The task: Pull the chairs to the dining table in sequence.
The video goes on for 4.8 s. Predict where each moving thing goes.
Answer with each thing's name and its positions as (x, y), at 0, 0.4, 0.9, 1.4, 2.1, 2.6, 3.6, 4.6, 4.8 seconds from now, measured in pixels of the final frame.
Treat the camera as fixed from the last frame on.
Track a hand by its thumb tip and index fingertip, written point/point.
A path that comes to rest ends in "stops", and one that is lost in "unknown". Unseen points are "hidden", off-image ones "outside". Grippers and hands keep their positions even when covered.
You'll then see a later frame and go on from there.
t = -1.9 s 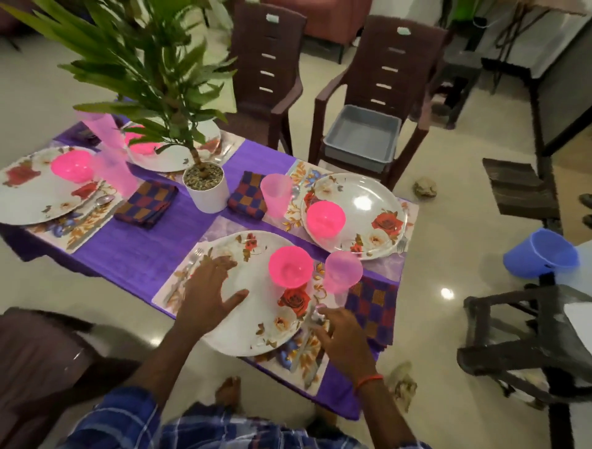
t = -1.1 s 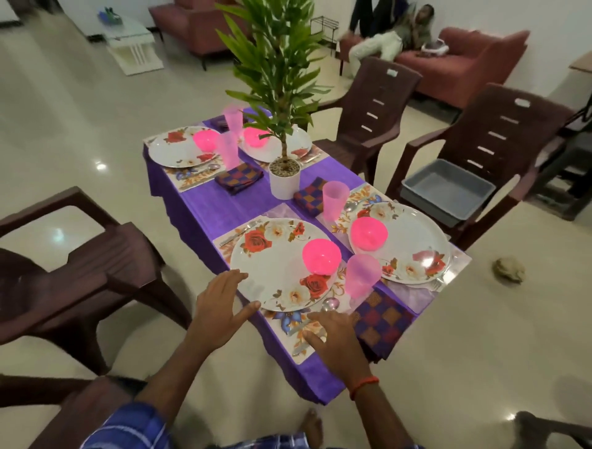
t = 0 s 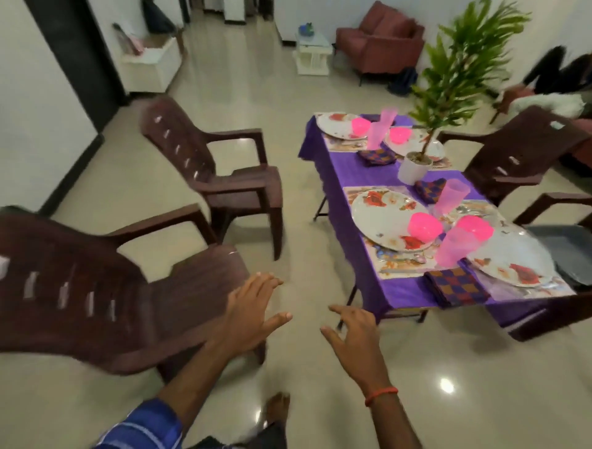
brown plastic armchair: (139, 296) (139, 296) (139, 296) (139, 296) (139, 296) (139, 296) (148, 283) (217, 271) (216, 268)
left hand: (289, 310)/(279, 280) (204, 356)/(198, 313) (5, 377)/(24, 322) outside outside/(35, 216) outside/(21, 227) outside/(31, 244) (104, 216)/(141, 216) (99, 216)/(136, 216)
right hand: (322, 325)/(327, 310) (248, 362)/(259, 333) (63, 365)/(91, 324) outside/(31, 276) (18, 247)/(54, 232) outside/(12, 265) (9, 285)/(11, 284) (121, 254)/(125, 253) (114, 250)/(125, 250)

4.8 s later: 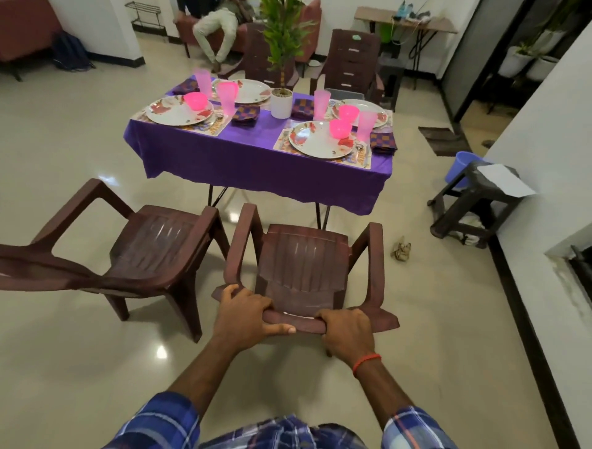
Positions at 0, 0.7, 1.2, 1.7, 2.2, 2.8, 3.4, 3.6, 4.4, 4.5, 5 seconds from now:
brown plastic armchair: (303, 282) (276, 276) stops
left hand: (295, 328)/(271, 310) (317, 308)/(303, 292) (456, 313)/(426, 285) (515, 310)/(487, 274) (544, 247)/(519, 222) (533, 190)/(514, 174) (512, 145)/(494, 136) (503, 131)/(486, 122) (465, 92)/(450, 86) (463, 85)/(449, 79) (443, 75)/(429, 71)
right hand: (326, 330)/(321, 325) (346, 333)/(348, 315) (473, 340)/(468, 324) (521, 324)/(529, 295) (542, 266)/(547, 245) (539, 197)/(540, 184) (516, 151)/(514, 140) (513, 130)/(504, 126) (468, 96)/(464, 89) (464, 92)/(459, 85) (447, 79)/(441, 73)

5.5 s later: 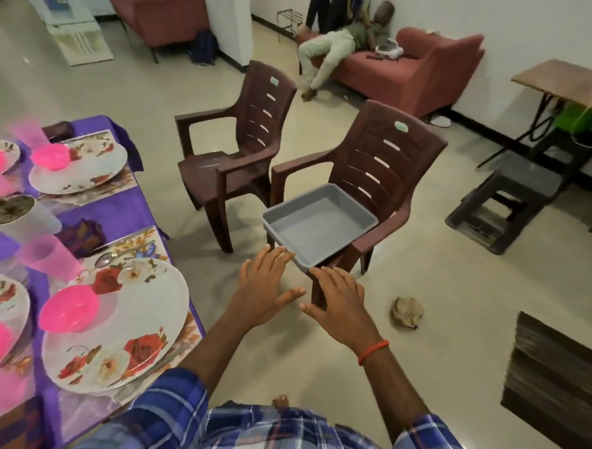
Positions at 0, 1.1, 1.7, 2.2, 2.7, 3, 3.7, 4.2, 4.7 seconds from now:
left hand: (304, 285)/(291, 251) (241, 230)/(207, 226) (185, 264)/(151, 272) (154, 301)/(129, 321) (165, 331)/(153, 354) (156, 336)/(152, 356) (158, 361)/(162, 384) (165, 362)/(162, 382) (165, 353)/(161, 371)
right hand: (300, 301)/(311, 267) (251, 224)/(237, 202) (176, 254)/(155, 243) (157, 266)/(139, 264) (153, 262)/(124, 262) (140, 256)/(117, 257) (129, 241)/(127, 238) (125, 244)/(120, 243) (124, 240)/(119, 241)

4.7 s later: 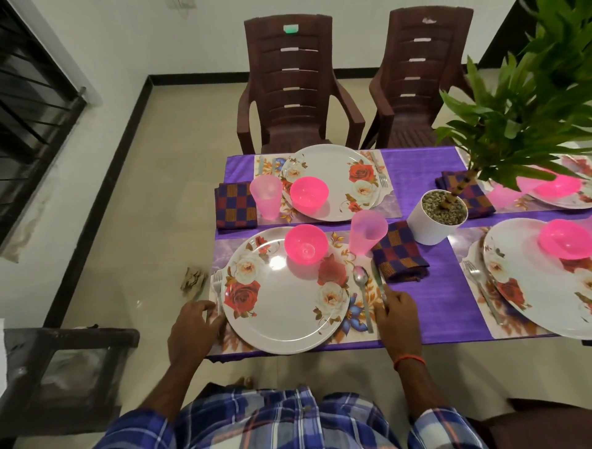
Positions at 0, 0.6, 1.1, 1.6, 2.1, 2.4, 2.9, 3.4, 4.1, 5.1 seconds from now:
left hand: (223, 314)/(213, 306) (226, 315)/(213, 305) (236, 297)/(229, 273) (233, 312)/(242, 281) (247, 354)/(262, 319) (251, 418)/(268, 373) outside outside outside unknown
right hand: (380, 302)/(383, 296) (361, 310)/(360, 300) (354, 302)/(363, 285) (315, 355)/(346, 338) (312, 420)/(349, 407) outside outside outside unknown

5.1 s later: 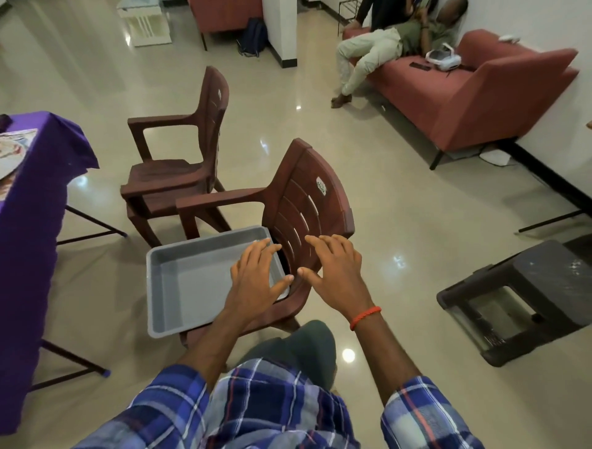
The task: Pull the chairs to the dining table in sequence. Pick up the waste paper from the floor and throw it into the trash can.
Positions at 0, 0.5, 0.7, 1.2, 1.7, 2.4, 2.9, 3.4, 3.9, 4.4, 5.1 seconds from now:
brown plastic armchair: (278, 231) (278, 231) (278, 231) (278, 231) (278, 231) (259, 247) (243, 256) (203, 265) (197, 268) (184, 292) (184, 292)
grey plastic tray: (213, 280) (213, 280) (213, 280) (213, 280) (213, 280) (221, 270) (205, 276) (170, 285) (162, 288) stops
left hand: (293, 275)/(278, 246) (325, 221)/(306, 203) (332, 200)/(311, 184) (334, 186)/(310, 179) (352, 180)/(323, 186) (342, 189)/(302, 197) (324, 194)/(285, 212) (274, 206)/(247, 232) (261, 208)/(235, 238) (262, 211)/(228, 247) (296, 257)/(282, 290)
right hand: (301, 264)/(309, 234) (332, 234)/(329, 204) (356, 213)/(348, 184) (356, 184)/(341, 160) (357, 166)/(336, 149) (324, 175)/(315, 181) (305, 187)/(297, 189) (253, 188)/(250, 195) (241, 189)/(238, 199) (257, 182)/(228, 205) (265, 240)/(250, 242)

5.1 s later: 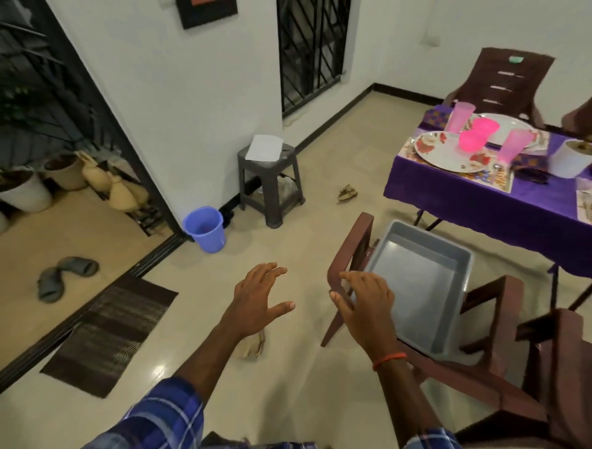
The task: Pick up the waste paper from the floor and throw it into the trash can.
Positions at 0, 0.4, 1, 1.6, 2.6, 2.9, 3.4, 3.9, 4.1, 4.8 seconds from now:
crumpled brown paper: (253, 344) (253, 344) (253, 344) (253, 344) (248, 332) (246, 319) (228, 246) (201, 191) (199, 184) (252, 137)
left hand: (294, 302)/(284, 268) (235, 300)/(227, 272) (220, 292)/(212, 276) (230, 297)/(222, 292) (249, 332)/(242, 327) (249, 316)/(241, 311) (233, 242)/(230, 243) (214, 192)/(209, 191) (213, 183)/(209, 185) (260, 141)/(255, 146)
right hand: (332, 296)/(340, 280) (261, 297)/(267, 280) (237, 299)/(244, 287) (251, 297)/(258, 294) (245, 330)/(259, 328) (245, 318)/(257, 312) (228, 254)/(241, 238) (199, 208)/(219, 186) (196, 199)/(219, 179) (255, 151)/(269, 138)

